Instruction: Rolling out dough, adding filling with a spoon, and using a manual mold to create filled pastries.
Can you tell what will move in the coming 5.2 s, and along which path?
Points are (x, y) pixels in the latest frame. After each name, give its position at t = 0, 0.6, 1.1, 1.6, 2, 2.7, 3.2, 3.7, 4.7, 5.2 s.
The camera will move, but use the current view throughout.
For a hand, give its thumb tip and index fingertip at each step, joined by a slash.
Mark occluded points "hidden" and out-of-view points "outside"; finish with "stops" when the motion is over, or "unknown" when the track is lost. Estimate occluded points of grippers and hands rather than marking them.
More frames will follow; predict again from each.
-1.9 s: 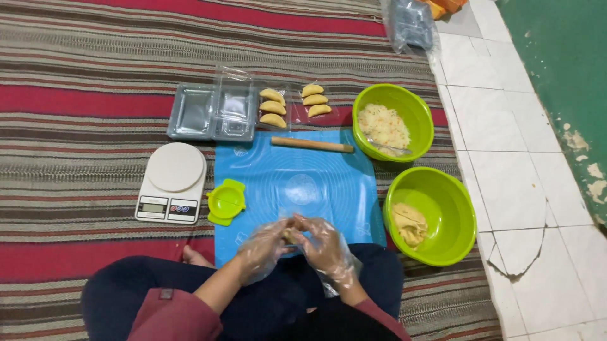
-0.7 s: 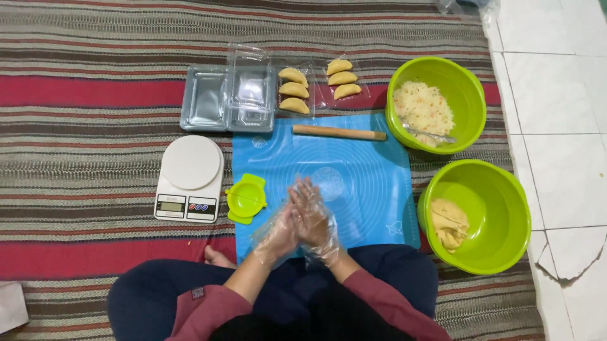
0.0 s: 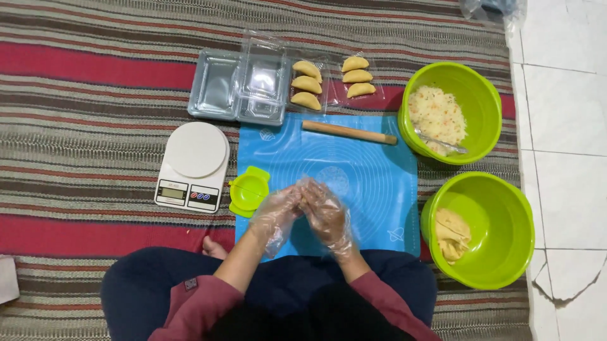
small piece of yellow dough: hidden (296, 202) hidden hidden hidden hidden hidden (236, 157) (232, 162) (198, 147)
white digital kitchen scale: (193, 167) (193, 167) (193, 167) (203, 155) (212, 160) (207, 158) stops
left hand: (305, 202)/(307, 186) (289, 186)/(286, 172) (105, 143)/(125, 127) (167, 141)/(189, 161) (179, 156)/(188, 178) (143, 130)/(168, 151) (149, 135)/(172, 150) (151, 133)/(170, 142) (153, 132)/(177, 153) (153, 132)/(174, 154)
right hand: (296, 202)/(299, 190) (288, 206)/(291, 196) (235, 220)/(217, 185) (219, 191)/(234, 194) (245, 192)/(230, 182) (241, 198)/(227, 187) (242, 191)/(226, 180) (243, 166)/(237, 146) (229, 167)/(230, 156) (211, 153)/(205, 142)

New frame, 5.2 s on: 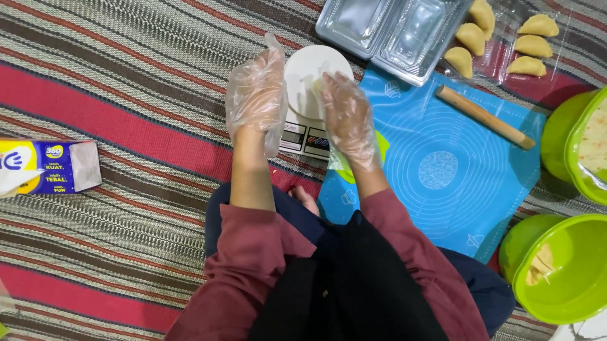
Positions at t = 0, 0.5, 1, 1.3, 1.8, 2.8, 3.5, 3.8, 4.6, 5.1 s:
small piece of yellow dough: (321, 85) (326, 83) (326, 83) (326, 83) (326, 83) hidden (401, 179) (407, 176) (425, 182) (416, 172)
left hand: (276, 40)/(287, 81) (273, 36)/(288, 77) (278, 38)/(287, 80) (279, 38)/(292, 79) (281, 40)/(289, 79) (415, 207)/(414, 198) (395, 175)/(391, 176) (404, 167)/(392, 172) (425, 156)/(416, 166) (415, 166)/(404, 155)
right hand: (326, 93)/(327, 77) (414, 145)/(413, 133) (414, 145)/(416, 132) (408, 143)/(410, 131) (346, 97)/(350, 87) (408, 201)/(418, 191) (389, 176)/(401, 170) (401, 178)/(424, 169) (407, 178)/(422, 173) (416, 176)/(425, 168)

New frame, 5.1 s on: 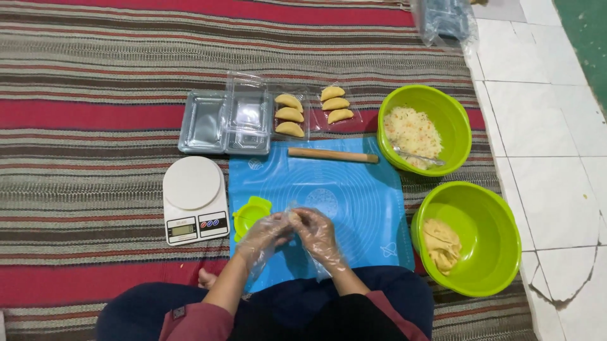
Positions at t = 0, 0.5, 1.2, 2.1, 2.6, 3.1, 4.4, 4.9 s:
small piece of yellow dough: (289, 217) (285, 222) (310, 218) (285, 227) (286, 229) (288, 230) (290, 240) (291, 247)
left hand: (291, 214)/(288, 213) (283, 222)/(284, 220) (306, 218)/(302, 215) (282, 228)/(278, 232) (283, 207)/(286, 222) (291, 229)/(286, 229) (287, 249)/(282, 243) (294, 251)/(290, 246)
right hand: (288, 219)/(292, 211) (281, 228)/(286, 215) (300, 227)/(312, 213) (285, 232)/(286, 226) (267, 239)/(272, 224) (312, 216)/(301, 232) (322, 226)/(314, 225) (290, 252)/(296, 242)

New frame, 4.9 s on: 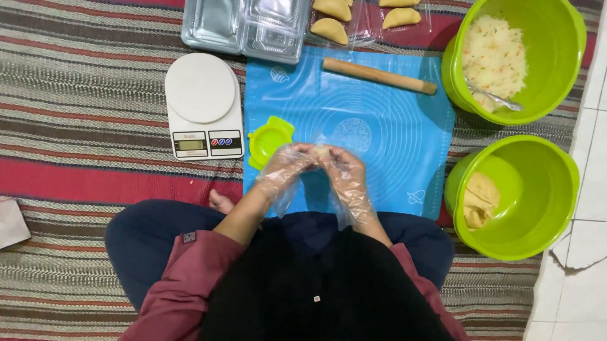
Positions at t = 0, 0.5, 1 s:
left hand: (322, 156)/(318, 148) (325, 154)/(314, 144) (333, 165)/(318, 144)
right hand: (319, 158)/(327, 147) (329, 151)/(337, 145) (329, 155)/(334, 149)

